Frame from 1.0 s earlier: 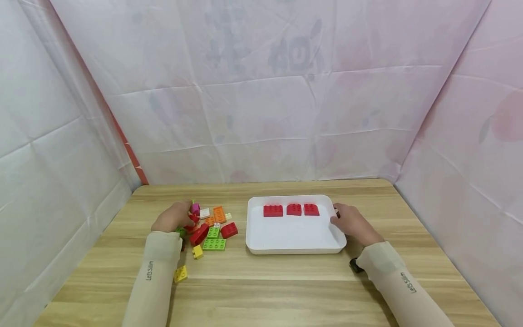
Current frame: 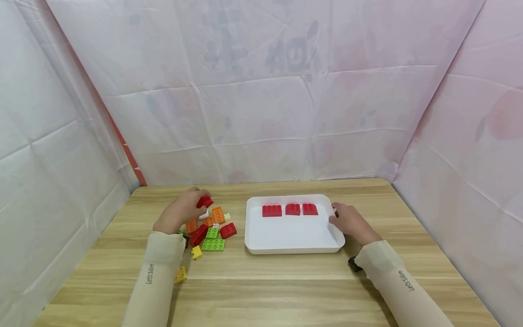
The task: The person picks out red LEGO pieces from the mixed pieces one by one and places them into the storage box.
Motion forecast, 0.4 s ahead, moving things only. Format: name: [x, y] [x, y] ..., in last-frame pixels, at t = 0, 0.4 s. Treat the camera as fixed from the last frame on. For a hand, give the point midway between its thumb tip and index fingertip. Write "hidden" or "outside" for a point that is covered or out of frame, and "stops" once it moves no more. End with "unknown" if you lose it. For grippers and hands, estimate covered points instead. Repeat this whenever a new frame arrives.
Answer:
small red LEGO brick: [205, 202] [215, 199]
left hand: [215, 206] [226, 202]

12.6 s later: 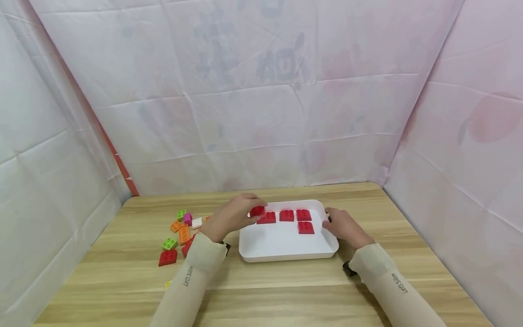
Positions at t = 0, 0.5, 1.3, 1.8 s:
red curved LEGO brick: [257, 212] [265, 210] [278, 211] [288, 212]
left hand: [271, 216] [279, 217] [291, 217] [302, 218]

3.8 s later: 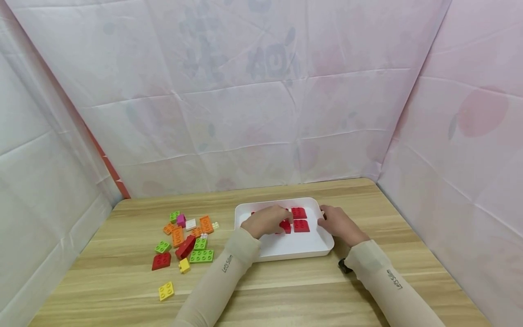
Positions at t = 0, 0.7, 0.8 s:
left hand: [296, 234] [293, 226] [292, 224]

